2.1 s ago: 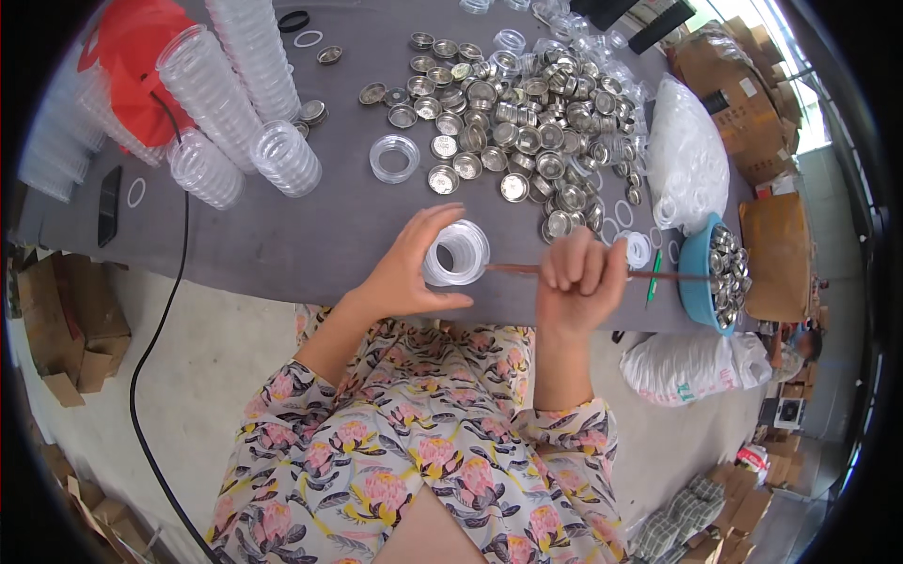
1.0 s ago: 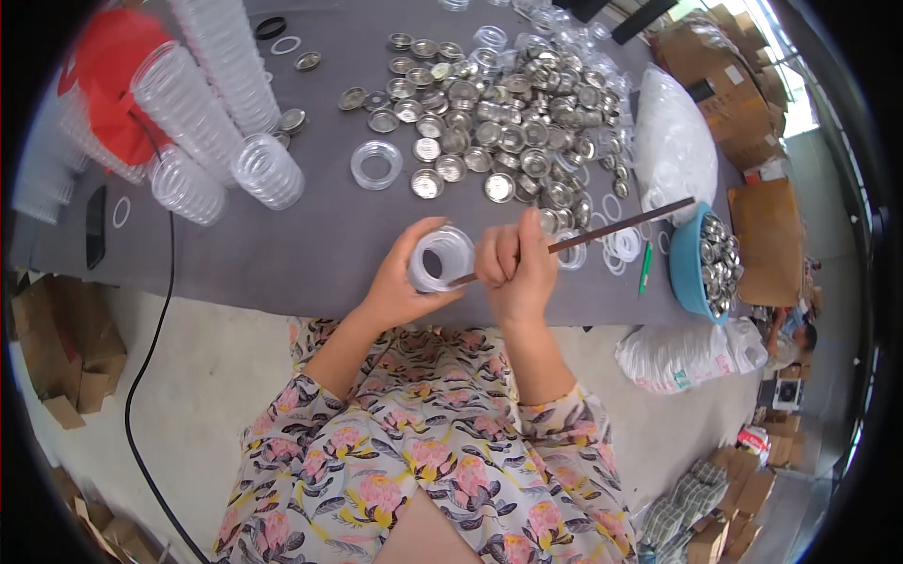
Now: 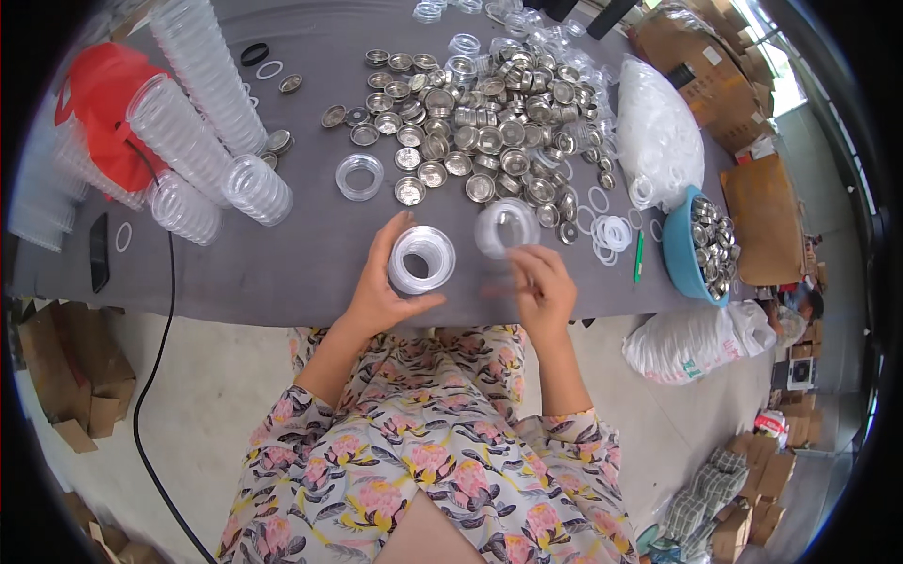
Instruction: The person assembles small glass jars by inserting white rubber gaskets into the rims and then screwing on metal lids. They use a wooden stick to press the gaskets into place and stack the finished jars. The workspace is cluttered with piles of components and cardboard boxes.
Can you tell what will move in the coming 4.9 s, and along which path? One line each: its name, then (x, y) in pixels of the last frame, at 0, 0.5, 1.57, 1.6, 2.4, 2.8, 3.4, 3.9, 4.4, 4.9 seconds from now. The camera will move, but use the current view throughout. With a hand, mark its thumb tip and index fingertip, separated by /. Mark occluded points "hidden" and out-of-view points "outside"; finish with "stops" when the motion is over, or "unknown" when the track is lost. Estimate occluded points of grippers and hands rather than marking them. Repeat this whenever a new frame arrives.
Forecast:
brown wooden stick: (525, 289) (619, 278) (543, 244) (539, 244) (531, 216) (540, 218) (425, 309) (188, 231) (161, 169) (291, 108)
stack of clear jar rings: (420, 261) (425, 252) (428, 254) (427, 254) (429, 259) (416, 251) (430, 252) (223, 142) (212, 145) (196, 166)
clear jar ring: (506, 228) (434, 243) (434, 249) (432, 249) (435, 255) (420, 247) (442, 238) (230, 117) (207, 124) (239, 132)
left hand: (440, 296)/(403, 217) (435, 283)/(422, 210) (448, 288)/(427, 212) (449, 288)/(426, 212) (453, 291)/(427, 222) (449, 277)/(418, 211) (435, 297)/(406, 239) (277, 179)/(222, 143) (269, 171)/(219, 147) (199, 195)/(137, 188)
right hand: (513, 269)/(511, 252) (601, 240)/(565, 290) (539, 203)/(491, 260) (534, 203)/(487, 261) (507, 180)/(497, 252) (489, 179)/(463, 246) (443, 280)/(437, 265) (242, 170)/(213, 158) (221, 151)/(196, 143) (265, 134)/(259, 130)

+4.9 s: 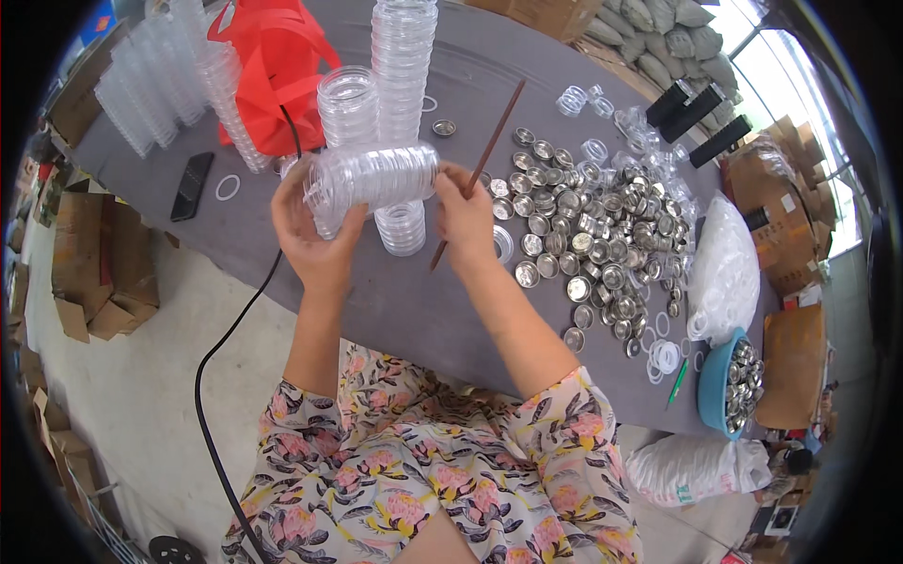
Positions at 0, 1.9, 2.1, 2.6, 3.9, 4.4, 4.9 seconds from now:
brown wooden stick: (478, 172) (680, 352) (670, 348) hidden (664, 361) stops
stack of clear jar rings: (372, 178) (381, 139) stops
white charger with cable: hidden hidden hidden hidden (662, 153) (653, 156) (662, 185)
clear jar ring: hidden hidden hidden hidden (635, 115) (635, 115) (670, 157)
clear jar ring: hidden hidden hidden hidden (642, 146) (608, 159) (580, 197)
left hand: (368, 206)/(304, 165) (463, 311)/(467, 262) (493, 313)/(499, 257) (619, 214)/(637, 189) (638, 196)/(649, 187) (637, 160)/(642, 148) (645, 173)/(656, 170)
right hand: (438, 179)/(430, 171) (658, 367)/(669, 362) (659, 350)/(672, 343) (684, 269)/(699, 257) (659, 219)/(657, 206) (659, 224)/(654, 215) (653, 196)/(658, 182)

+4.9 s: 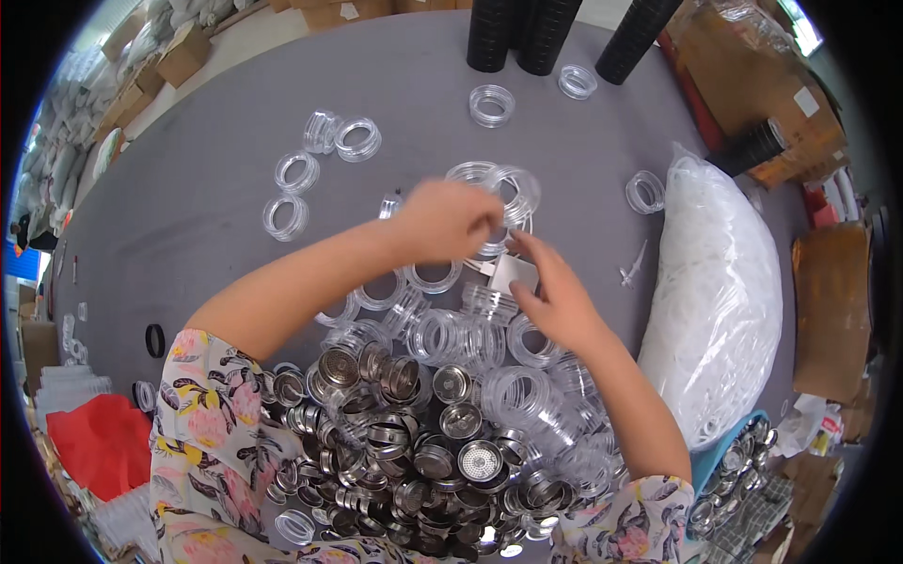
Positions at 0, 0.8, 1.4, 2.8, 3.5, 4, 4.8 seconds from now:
white charger with cable: (514, 275) (497, 220) (608, 309) hidden (615, 336) stops
clear jar ring: (511, 192) (448, 207) (421, 216) hidden hidden hidden hidden
clear jar ring: (491, 104) (491, 104) (491, 104) (476, 231) (404, 242) (404, 242) hidden
clear jar ring: (357, 138) (357, 138) (357, 138) (347, 279) hidden hidden hidden
clear jar ring: (296, 172) (296, 172) (296, 172) (296, 172) (340, 261) (337, 266) hidden
left hand: (478, 239)/(505, 210) (480, 201)/(477, 171) (454, 205)/(465, 190) (357, 290)/(377, 271) (336, 265)/(334, 236) (322, 290)/(302, 252) outside
right hand: (509, 294)/(519, 233) (516, 276)/(513, 254) (640, 296)/(640, 297) (493, 241)/(494, 203) (546, 537)/(545, 525) outside unknown

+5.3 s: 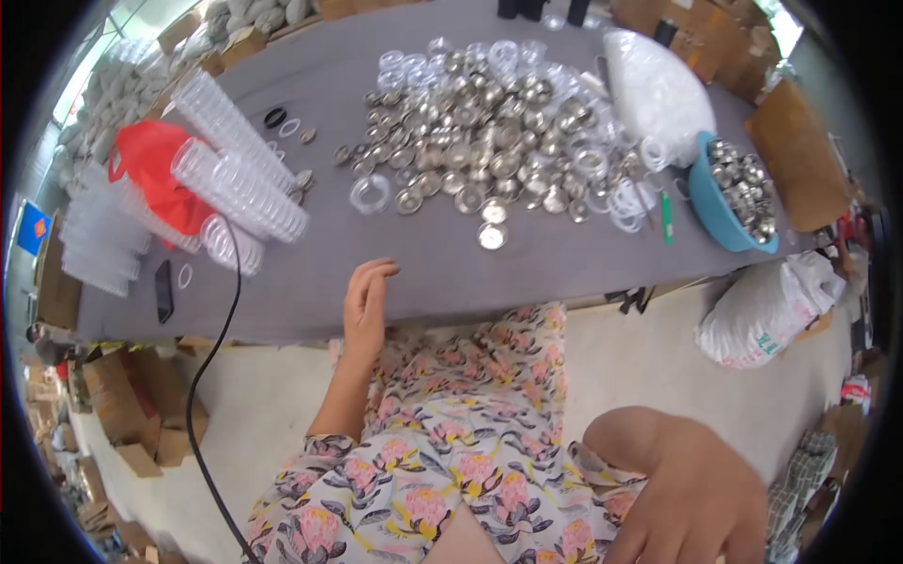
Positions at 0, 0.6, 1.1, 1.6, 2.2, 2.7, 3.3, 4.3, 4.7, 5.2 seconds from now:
stack of clear jar rings: (247, 189) (247, 189) (247, 189) (247, 189) (247, 189) (247, 189) (247, 189) (326, 195) (339, 206) (339, 206)
stack of clear jar rings: (285, 219) (285, 219) (285, 219) (285, 219) (285, 219) (285, 219) (285, 219) (362, 250) (373, 257) (373, 257)
clear jar ring: (370, 193) (370, 193) (370, 193) (373, 194) (414, 264) (413, 266) (421, 171) hidden hidden hidden
round metal lid: (408, 202) (408, 202) (408, 202) (408, 202) (408, 202) (379, 222) (397, 219) stops
round metal lid: (295, 198) (295, 198) (295, 198) (295, 198) (295, 198) (295, 198) (295, 198) (295, 198) (303, 201) (321, 180)
left hand: (380, 277)/(395, 271) (379, 282)/(373, 266) (382, 287)/(379, 270) (386, 212)/(374, 188) (405, 239)/(402, 226) (380, 244)/(382, 232) (354, 269)/(305, 249) (379, 260)/(346, 229) (316, 212)/(311, 205) (320, 222)/(330, 208)

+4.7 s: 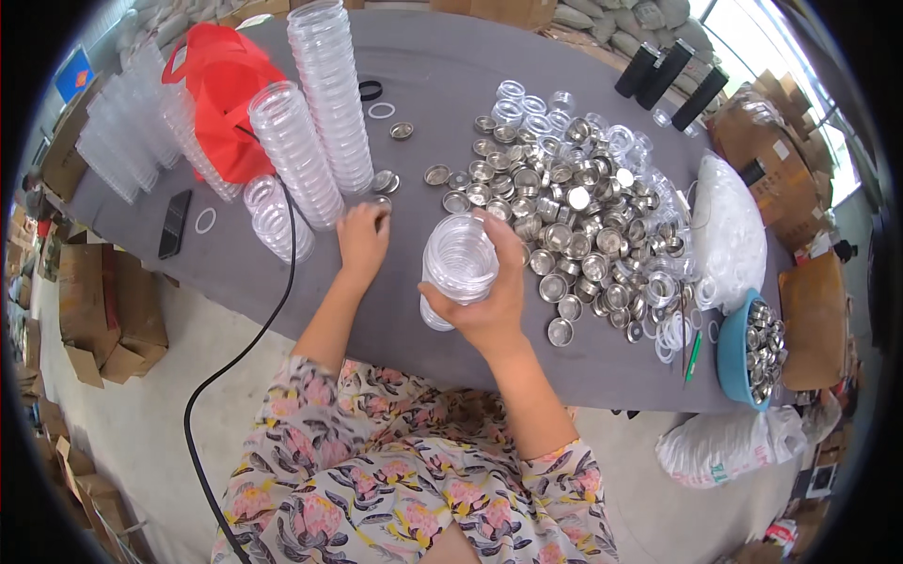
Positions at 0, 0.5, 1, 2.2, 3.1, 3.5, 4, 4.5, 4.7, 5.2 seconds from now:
round metal lid: (381, 206) (485, 258) (474, 238) (389, 284) hidden hidden hidden hidden hidden hidden
round metal lid: (560, 333) (560, 333) (568, 327) (442, 227) (381, 271) hidden hidden hidden hidden hidden
round metal lid: hidden hidden hidden (551, 295) (547, 289) (469, 279) (479, 274) (470, 271) (469, 276) (391, 234)
clear jar ring: (463, 252) (469, 255) (457, 225) (385, 283) stops
clear jar ring: hidden hidden (470, 264) (441, 224) (385, 275) stops
clear jar ring: hidden hidden hidden (460, 269) (460, 269) (460, 270) (464, 273) (466, 270) (465, 274) (393, 231)
left hand: (388, 221)/(384, 210) (441, 285)/(462, 277) (426, 236)/(439, 224) (412, 246)/(417, 230) (413, 219)/(414, 203) (441, 301)/(466, 269) (451, 307)/(469, 286) (437, 306)/(456, 290) (438, 308)/(456, 295) (374, 250)/(377, 232)
right hand: (427, 284)/(488, 218) (424, 292)/(508, 216) (556, 339)/(559, 326) (430, 309)/(477, 246) (534, 300)/(538, 291) (476, 301)/(478, 274) (435, 317)/(464, 243) (432, 314)/(466, 242) stops

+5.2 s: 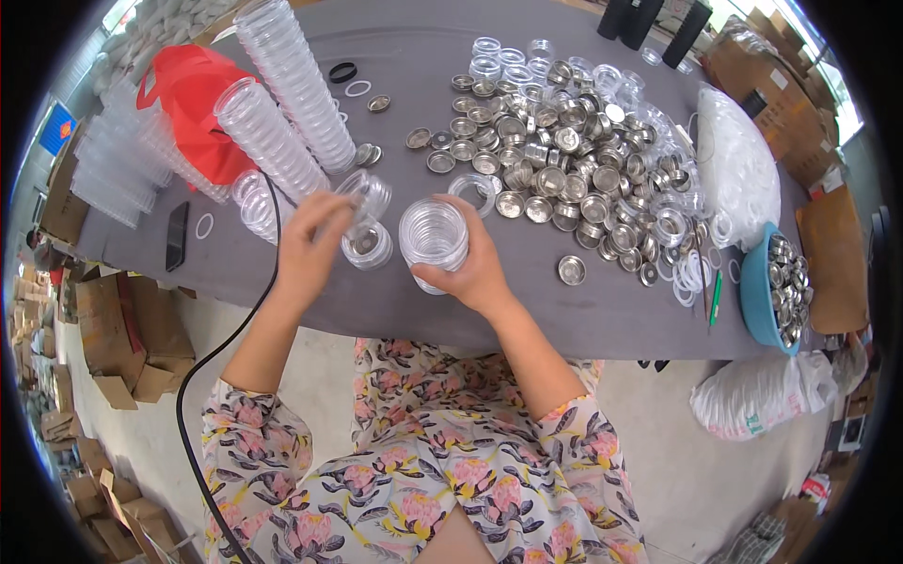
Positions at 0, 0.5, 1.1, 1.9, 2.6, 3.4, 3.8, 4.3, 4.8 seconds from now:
round metal lid: (361, 200) (359, 235) (359, 235) hidden hidden hidden hidden hidden hidden
round metal lid: (365, 154) (367, 152) (386, 173) (419, 212) (346, 235) hidden hidden hidden hidden
round metal lid: hidden hidden (391, 158) (391, 158) (375, 154) (431, 226) (436, 235) (435, 238) (351, 223)
clear jar ring: (363, 197) (360, 237) (360, 237) hidden hidden hidden hidden hidden hidden
clear jar ring: (433, 233) (433, 233) (433, 233) (423, 214) (351, 232) (351, 232) (351, 232) (351, 232) hidden
clear jar ring: hidden hidden hidden (434, 241) (434, 241) (464, 249) (465, 254) (447, 254) (351, 233)
left hand: (349, 220)/(350, 202) (371, 182)/(384, 158) (377, 203)/(374, 186) (395, 231)/(402, 220) (362, 173)/(374, 155) (391, 239)/(400, 226) (395, 254)/(406, 242) (421, 259)/(424, 243) (359, 245)/(357, 237)
right hand: (411, 273)/(439, 199) (413, 287)/(445, 219) (409, 288)/(438, 219) (409, 276)/(448, 203) (389, 285)/(424, 212) (389, 264)/(427, 196) (387, 270)/(432, 199) (406, 276)/(438, 214) unknown

